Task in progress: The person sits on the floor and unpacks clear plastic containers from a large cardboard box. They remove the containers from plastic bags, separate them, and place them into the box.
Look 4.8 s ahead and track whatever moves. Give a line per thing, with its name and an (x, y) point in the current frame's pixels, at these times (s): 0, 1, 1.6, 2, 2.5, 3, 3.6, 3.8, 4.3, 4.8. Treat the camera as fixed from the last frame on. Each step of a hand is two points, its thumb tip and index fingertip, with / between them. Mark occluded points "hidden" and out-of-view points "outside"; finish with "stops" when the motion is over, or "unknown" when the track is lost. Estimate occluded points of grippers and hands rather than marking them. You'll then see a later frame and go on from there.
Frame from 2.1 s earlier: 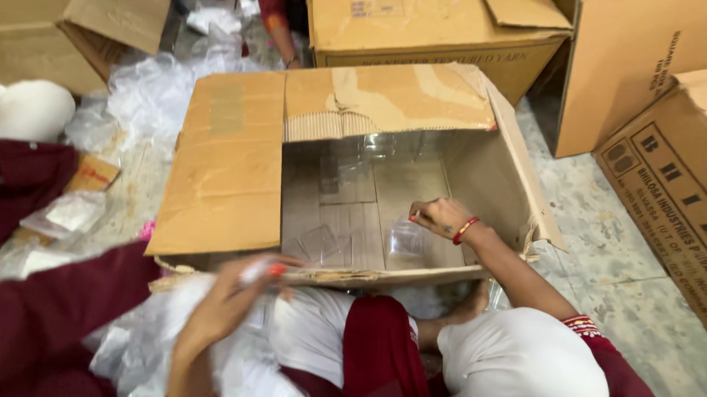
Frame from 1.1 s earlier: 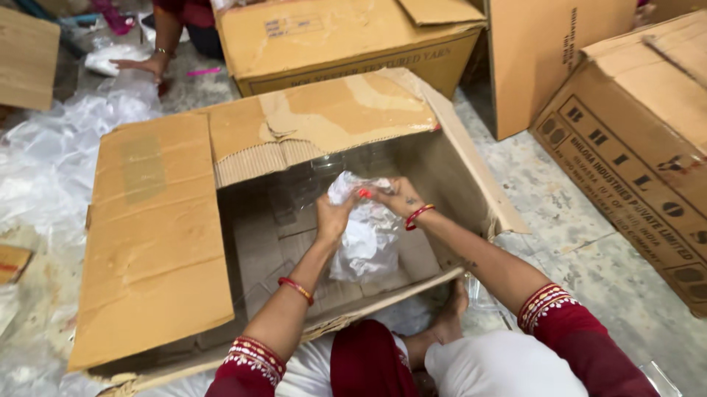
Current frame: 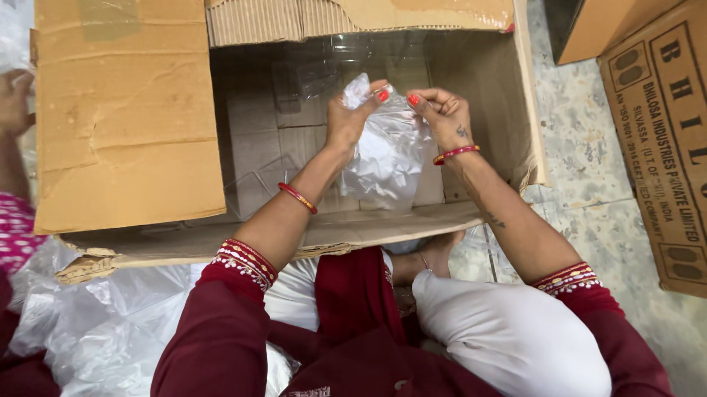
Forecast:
crumpled white plastic bag: (370, 143) (373, 152) (361, 151) (363, 197) (370, 170) (379, 161) outside outside (235, 146) (228, 145)
clear plastic bag: (389, 152) (394, 136) (394, 128) (398, 161) (407, 126) (404, 129) outside hidden hidden hidden
stack of clear plastic lids: hidden hidden (424, 112) (417, 160) (414, 137) (398, 153) (381, 169) stops
left hand: (383, 92)/(383, 84) (385, 89)/(384, 89) (373, 100)/(378, 102) (381, 140)/(383, 151) (372, 102)/(387, 99) (388, 79)/(397, 86) (86, 353)/(103, 346) (67, 340)/(52, 347) (337, 98)/(331, 95) (292, 108)/(283, 107)
right hand: (413, 101)/(410, 97) (424, 91)/(417, 102) (440, 115)/(436, 81) (414, 179)/(413, 166) (409, 130)/(411, 120) (439, 69)/(425, 68) (411, 187)/(414, 171) (395, 168)/(395, 151) (393, 176)/(393, 161) (306, 70)/(293, 47)

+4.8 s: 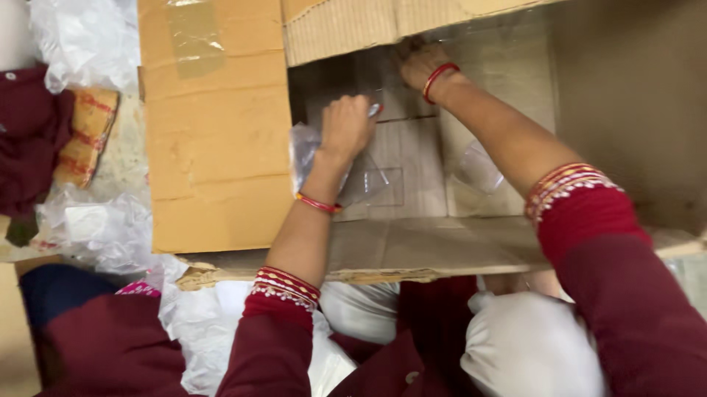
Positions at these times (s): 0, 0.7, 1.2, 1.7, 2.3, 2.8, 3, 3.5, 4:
crumpled white plastic bag: (312, 154) (388, 190) (411, 200) (371, 168) (412, 196) (401, 189) (414, 206) (409, 198) (405, 198)
clear plastic container: hidden (454, 98) (446, 113) (455, 116) (444, 132) (419, 94) (441, 116) (445, 111) (445, 106)
clear plastic container: hidden (465, 101) (460, 137) (468, 115) (461, 132) (563, 62) (533, 87) (518, 115) (544, 93)
left hand: (377, 109)/(367, 108) (477, 154)/(434, 60) (457, 150)/(448, 91) (455, 162)/(439, 83) (474, 179)/(453, 87) (439, 137)/(427, 81) (421, 133)/(467, 127) (419, 109)/(453, 107) (422, 108)/(456, 124)
right hand: (394, 64)/(379, 37) (479, 93)/(460, 78) (474, 114)/(462, 91) (473, 122)/(486, 66) (478, 116)/(463, 84) (633, 9)/(594, 16) (570, 47)/(535, 43) (548, 74)/(473, 88) (577, 74)/(519, 39)

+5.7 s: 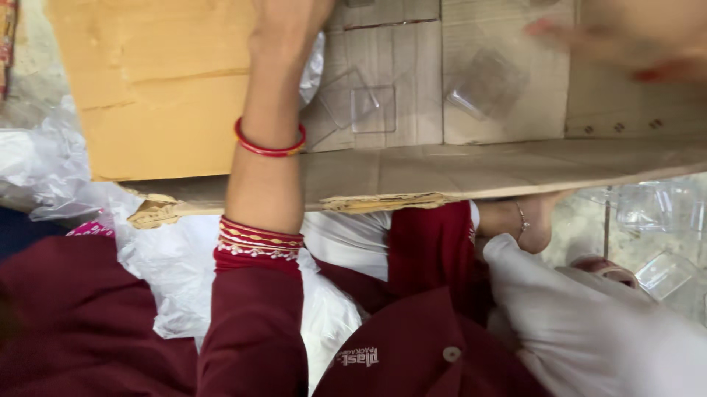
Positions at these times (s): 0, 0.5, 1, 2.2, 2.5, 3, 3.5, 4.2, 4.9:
large open cardboard box: (398, 66) (398, 66) (398, 66) (398, 66) (398, 66) (398, 66) (398, 66) (398, 66) (378, 31)
crumpled white plastic bag: hidden hidden (327, 80) (309, 87) (324, 89) (371, 97) (348, 91) (374, 34) outside
clear plastic container: hidden hidden hidden outside outside (466, 14) (494, 71) hidden hidden
right hand: (537, 87)/(538, 48) (366, 127)/(337, 79) (433, 73)/(420, 13) outside (428, 8)/outside outside (493, 69)/(503, 60) (525, 10)/outside (484, 62)/(478, 20)

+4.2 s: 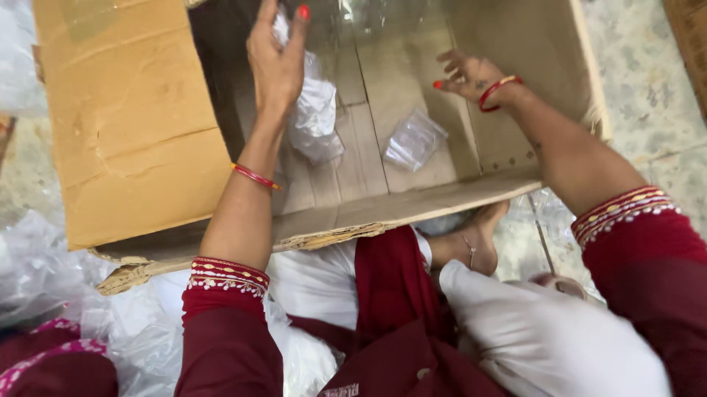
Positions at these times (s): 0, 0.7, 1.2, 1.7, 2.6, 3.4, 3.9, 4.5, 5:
large open cardboard box: (326, 94) (313, 91) (304, 90) stops
crumpled white plastic bag: (315, 110) (267, 80) (229, 57) (243, 113) (338, 180) (340, 168) (339, 173) (340, 171) (350, 180)
clear plastic container: hidden hidden hidden hidden (372, 104) (370, 93) (370, 90) (363, 97) (383, 107)
clear plastic container: hidden hidden hidden hidden (385, 103) (391, 91) (456, 84) (426, 90) (400, 105)
right hand: (428, 85)/(434, 53) (407, 123)/(395, 95) (417, 111)/(412, 85) outside (396, 137)/(382, 68) (397, 106)/(378, 63) (501, 64)/(430, 45) (453, 64)/(415, 42) (401, 96)/(398, 62)

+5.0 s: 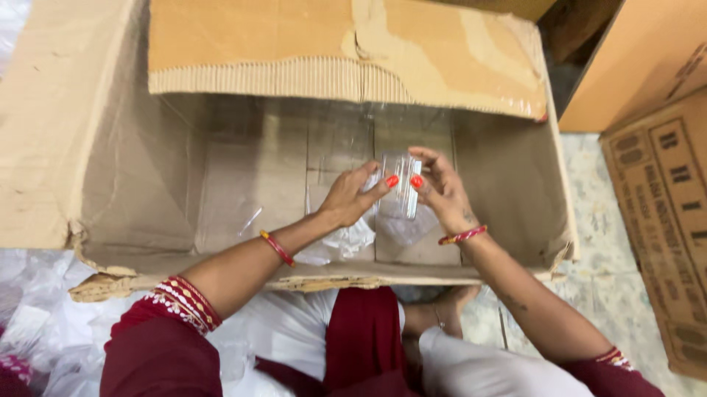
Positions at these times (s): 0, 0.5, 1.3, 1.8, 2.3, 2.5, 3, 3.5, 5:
crumpled white plastic bag: (348, 237) (349, 235) (335, 236) (339, 249) (359, 245) (362, 245) (364, 250) (363, 251) (353, 246)
clear plastic container: (393, 183) (396, 183) (360, 181) (362, 190) (383, 195) (397, 193) (400, 195) (396, 194) (381, 185)
clear plastic container: (408, 185) (408, 184) (370, 180) (372, 190) (395, 193) (412, 194) (411, 195) (406, 195) (398, 188)
left hand: (391, 184)/(381, 169) (396, 180)/(382, 170) (349, 187)/(356, 185) (353, 187)/(362, 195) (369, 198)/(382, 202) (381, 190)/(389, 182) (398, 189)/(398, 177) (397, 194)/(396, 182) (371, 190)/(379, 181)
right hand: (413, 180)/(414, 152) (417, 172)/(416, 149) (378, 193)/(382, 168) (380, 191)/(382, 164) (398, 194)/(398, 169) (422, 185)/(410, 159) (419, 183)/(412, 154) (413, 184)/(410, 156) (402, 202)/(412, 157)

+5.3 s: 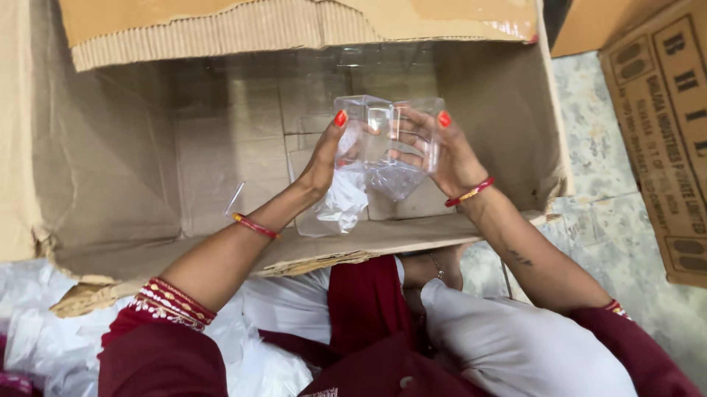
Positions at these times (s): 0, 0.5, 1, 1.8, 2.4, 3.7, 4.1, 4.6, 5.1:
crumpled white plastic bag: (342, 201) (348, 205) (350, 211) (352, 184) (340, 180) (336, 205) stops
clear plastic container: (362, 130) (379, 147) (385, 129) (402, 112) (385, 115) (374, 143) (379, 126) (380, 140) (383, 153)
clear plastic container: (413, 135) (390, 146) (397, 127) (412, 109) (400, 117) (384, 140) (389, 123) (390, 137) (393, 150)
left hand: (339, 118)/(370, 135) (374, 144)/(365, 132) (388, 147)/(371, 129) (386, 123)/(372, 105) (392, 146)/(372, 75) (375, 126)/(356, 121) (393, 162)/(365, 118) (387, 156)/(366, 132) (382, 144)/(370, 140)
right hand: (445, 119)/(403, 111) (400, 140)/(397, 106) (406, 132)/(401, 98) (418, 107)/(405, 95) (423, 99)/(397, 106) (398, 132)/(388, 111) (412, 119)/(391, 97) (408, 137)/(392, 107) (408, 136)/(395, 111)

